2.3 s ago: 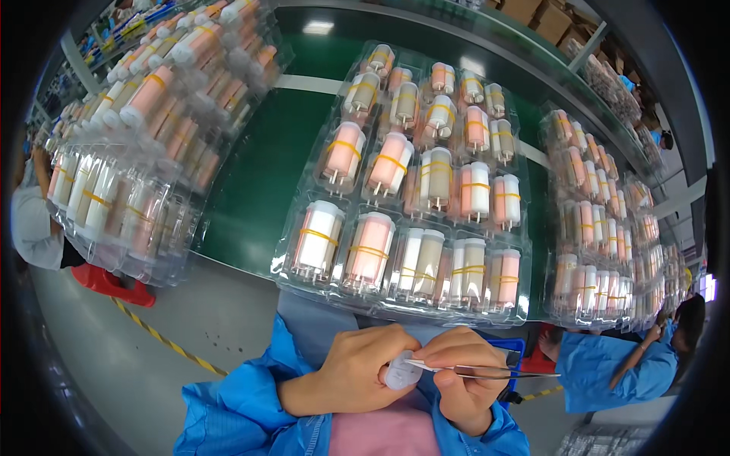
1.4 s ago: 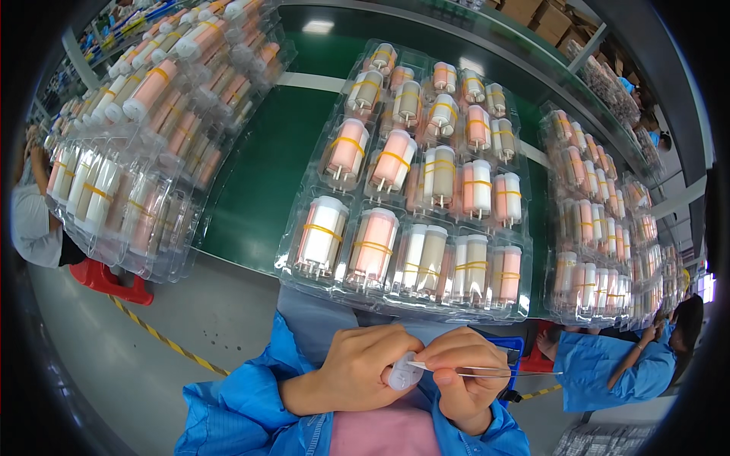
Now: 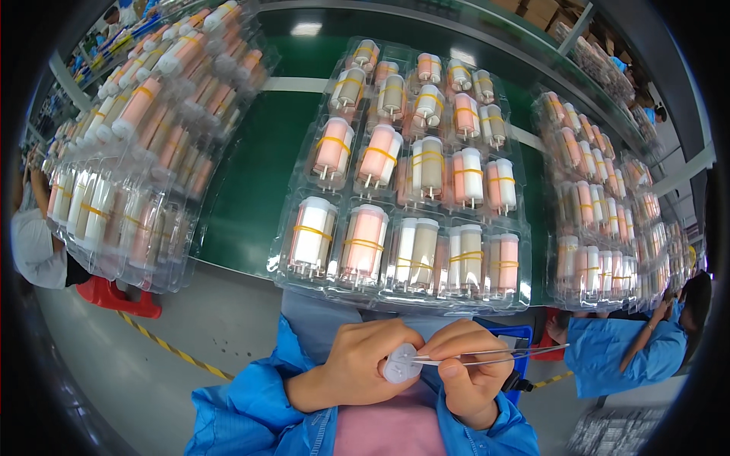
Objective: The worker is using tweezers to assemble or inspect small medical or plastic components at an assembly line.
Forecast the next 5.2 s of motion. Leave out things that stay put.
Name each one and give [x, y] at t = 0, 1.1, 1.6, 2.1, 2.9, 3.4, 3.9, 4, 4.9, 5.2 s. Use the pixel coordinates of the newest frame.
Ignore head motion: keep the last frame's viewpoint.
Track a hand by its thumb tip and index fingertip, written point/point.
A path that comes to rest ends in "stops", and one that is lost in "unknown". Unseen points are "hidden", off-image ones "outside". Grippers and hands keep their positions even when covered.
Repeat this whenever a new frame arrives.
metal tweezers with white tips: [485, 357] [479, 375] [497, 356] [488, 357] [478, 379] [476, 376] [477, 372] [477, 372] [471, 372] [485, 368]
left hand: [423, 361]/[419, 347] [421, 353]/[417, 344] [425, 367]/[426, 342] [426, 378]/[422, 340] [422, 366]/[418, 349] [423, 367]/[417, 349] [421, 366]/[418, 350] [421, 365]/[417, 349] [407, 356]/[409, 344] [417, 358]/[411, 349]
right hand: [431, 362]/[435, 348] [415, 366]/[427, 357] [442, 365]/[447, 346] [436, 365]/[441, 343] [412, 381]/[417, 366] [413, 380]/[417, 367] [412, 377]/[420, 367] [412, 376]/[419, 368] [406, 375]/[413, 362] [424, 377]/[430, 364]

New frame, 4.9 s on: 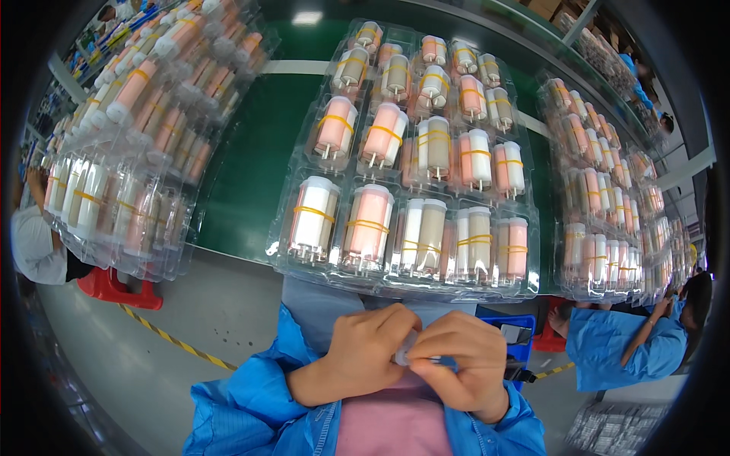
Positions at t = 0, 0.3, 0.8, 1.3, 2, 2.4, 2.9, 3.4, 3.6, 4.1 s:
metal tweezers with white tips: [479, 363] [493, 359] [487, 370] [486, 373] [490, 360] [490, 357] [483, 363] [503, 334] [504, 337] [502, 340]
left hand: [412, 345]/[414, 333] [422, 347]/[416, 338] [423, 352]/[419, 339] [422, 354]/[421, 338] [428, 362]/[423, 346] [428, 360]/[422, 346] [423, 359]/[420, 345] [421, 355]/[416, 344] [427, 360]/[422, 345] [433, 369]/[431, 331]
right hand: [412, 366]/[418, 352] [430, 368]/[437, 354] [416, 371]/[424, 360] [415, 374]/[423, 363] [424, 365]/[432, 353] [424, 362]/[432, 349] [417, 360]/[425, 351] [448, 350]/[447, 339] [460, 349]/[456, 334] [448, 350]/[449, 334]

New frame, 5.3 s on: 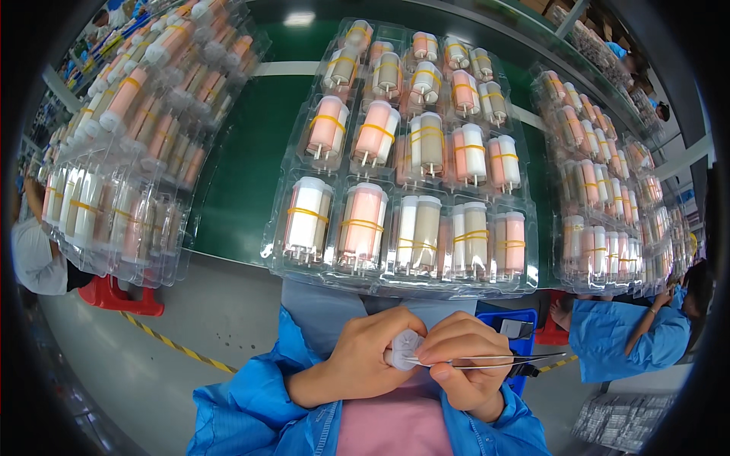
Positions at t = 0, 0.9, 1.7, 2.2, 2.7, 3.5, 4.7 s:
metal tweezers with white tips: [485, 363] [483, 362] [495, 345] [487, 348] [485, 346] [486, 348] [479, 360]
right hand: [419, 367]/[425, 355] [414, 366]/[420, 358] [436, 358]/[439, 342] [424, 354]/[429, 340] [423, 353]/[430, 340] [421, 353]/[426, 342] [423, 362]/[431, 350]

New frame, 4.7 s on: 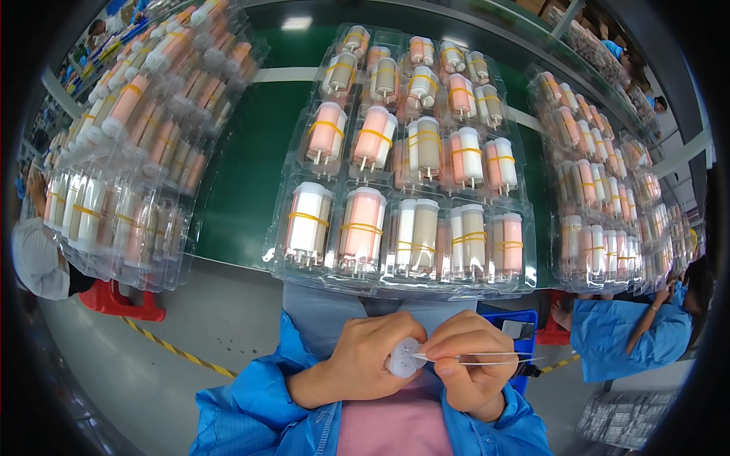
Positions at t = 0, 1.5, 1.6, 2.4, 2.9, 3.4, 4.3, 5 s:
metal tweezers with white tips: [479, 359] [475, 378] [473, 378] [473, 379] [476, 372] [476, 363] [492, 341] [476, 368]
left hand: [426, 355]/[420, 342] [421, 350]/[418, 338] [419, 348]/[415, 338] [419, 347]/[414, 336] [422, 348]/[417, 339] [425, 350]/[418, 338] [432, 358]/[411, 330] [423, 346]/[413, 333]
right hand: [424, 362]/[432, 350] [408, 366]/[419, 351] [407, 366]/[418, 350] [406, 367]/[417, 350] [412, 361]/[420, 351] [418, 360]/[426, 348] [455, 350]/[450, 324] [410, 371]/[418, 354]

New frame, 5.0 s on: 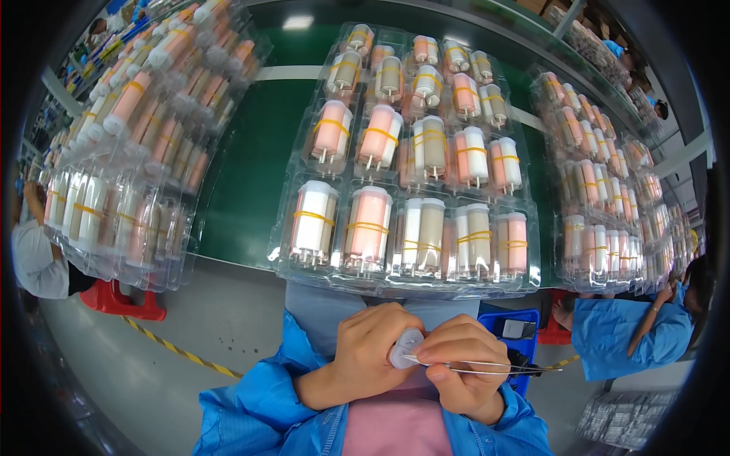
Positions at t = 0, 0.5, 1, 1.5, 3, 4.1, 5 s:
metal tweezers with white tips: [481, 367] [481, 364] [477, 367] [479, 352] [476, 379] [496, 368] [572, 329]
banded bundle of cylinders with white cap: [405, 348] [406, 348] [406, 348] [405, 346] [404, 347] [402, 344] [387, 356]
left hand: [427, 346]/[417, 332] [426, 344]/[418, 333] [429, 344]/[414, 329] [416, 338]/[413, 326] [421, 341]/[412, 331] [426, 345]/[416, 334] [423, 388]/[420, 347]
right hand: [415, 370]/[424, 353] [416, 366]/[425, 352] [412, 365]/[422, 352] [414, 357]/[417, 346] [406, 375]/[417, 355] [441, 373]/[451, 347] [545, 322]/[543, 296]

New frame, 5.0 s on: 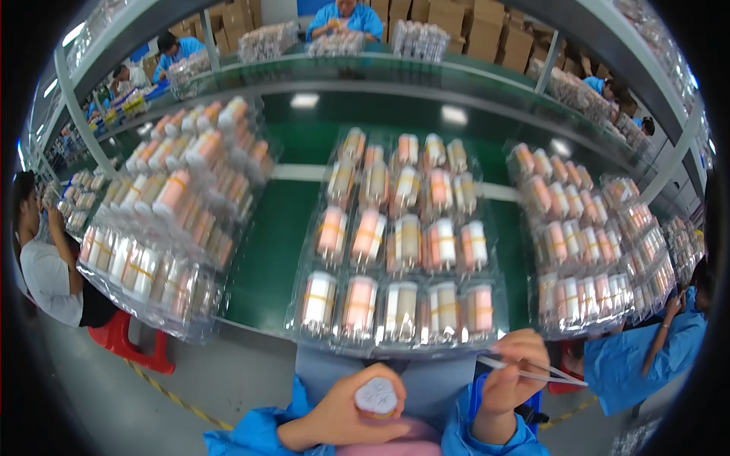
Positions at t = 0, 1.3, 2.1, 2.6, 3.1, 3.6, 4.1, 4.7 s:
metal tweezers with white tips: [533, 369] [528, 281] [531, 363] [471, 395] [465, 394] [466, 394] [461, 403] [471, 390]
banded bundle of cylinders with white cap: [376, 398] hidden [377, 152] stops
banded bundle of cylinders with white cap: [407, 149] [408, 145] [400, 394] [408, 400] [409, 403] [409, 403] [404, 403] [404, 401]
left hand: [406, 423]/[402, 391] [417, 151]/[408, 128] [428, 406]/[420, 389] [425, 403]/[417, 387] [424, 400]/[416, 387] [423, 399]/[414, 388] [417, 395]/[411, 387] [417, 396]/[409, 387]
right hand: [504, 366]/[505, 346] [499, 274]/[503, 268] [504, 368]/[500, 346] [417, 404]/[422, 388] [411, 402]/[418, 388] [414, 396]/[420, 388] [403, 400]/[409, 391] [432, 397]/[430, 387]

